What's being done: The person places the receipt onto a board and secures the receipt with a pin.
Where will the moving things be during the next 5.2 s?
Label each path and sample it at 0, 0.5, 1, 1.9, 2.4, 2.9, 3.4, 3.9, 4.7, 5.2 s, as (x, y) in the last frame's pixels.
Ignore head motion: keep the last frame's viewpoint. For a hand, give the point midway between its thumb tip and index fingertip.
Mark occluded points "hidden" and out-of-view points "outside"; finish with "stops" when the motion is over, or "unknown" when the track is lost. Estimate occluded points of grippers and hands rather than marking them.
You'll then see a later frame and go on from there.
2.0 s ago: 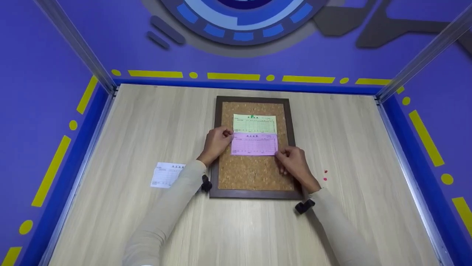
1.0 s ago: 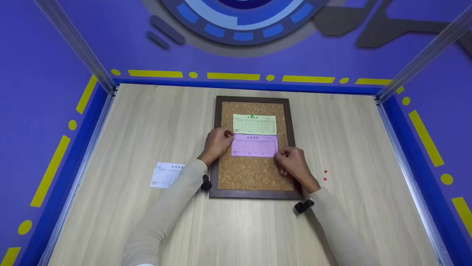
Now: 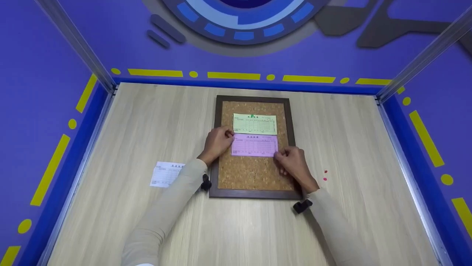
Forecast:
right hand: (280, 159) (280, 159) (280, 160) (285, 157) (291, 156) (294, 155) stops

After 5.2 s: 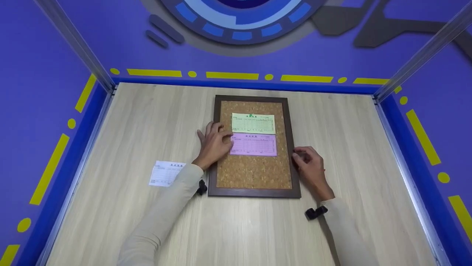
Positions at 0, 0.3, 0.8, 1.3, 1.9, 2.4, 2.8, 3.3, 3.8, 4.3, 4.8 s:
right hand: (295, 155) (297, 155) (298, 155) (304, 157) (314, 159) (320, 163) (322, 164) (323, 166) (323, 167) (323, 169) (323, 172)

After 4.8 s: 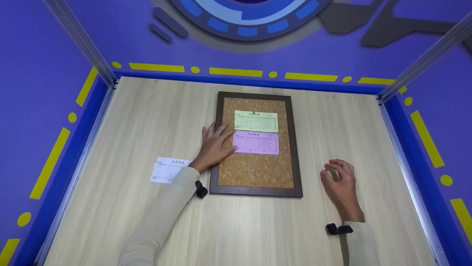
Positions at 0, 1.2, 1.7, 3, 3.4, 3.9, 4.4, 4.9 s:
pink push pin: hidden (326, 177) (325, 177) (332, 173) (329, 166) (324, 162) (317, 159) (313, 153)
right hand: (326, 171) (328, 181) (327, 181) (335, 176) (332, 172) (326, 168) (321, 164) (316, 159)

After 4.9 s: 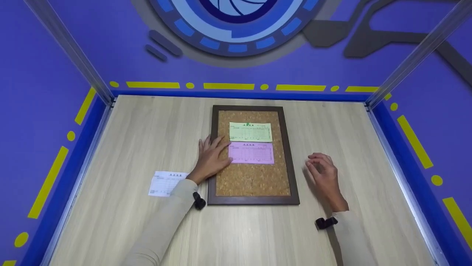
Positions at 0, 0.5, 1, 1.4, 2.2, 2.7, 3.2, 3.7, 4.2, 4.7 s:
pink push pin: (307, 160) (303, 157) (298, 155) (293, 151) (281, 147) (276, 144) (273, 143) (268, 142) (263, 142) (258, 142)
right hand: (310, 166) (306, 162) (301, 159) (296, 155) (284, 151) (279, 148) (276, 147) (271, 147) (266, 146) (261, 145)

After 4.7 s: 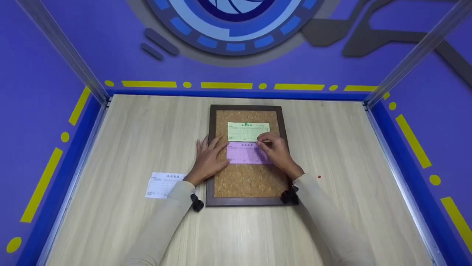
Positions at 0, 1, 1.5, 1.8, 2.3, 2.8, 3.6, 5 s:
pink push pin: (257, 143) (250, 143) (248, 144) stops
right hand: (260, 146) (254, 147) (252, 146) stops

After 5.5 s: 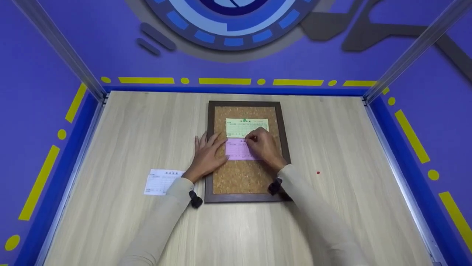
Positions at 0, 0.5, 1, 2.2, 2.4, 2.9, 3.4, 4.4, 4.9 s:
right hand: (249, 142) (252, 144) (255, 145) (271, 146) (274, 148) (281, 152) (284, 153) unknown

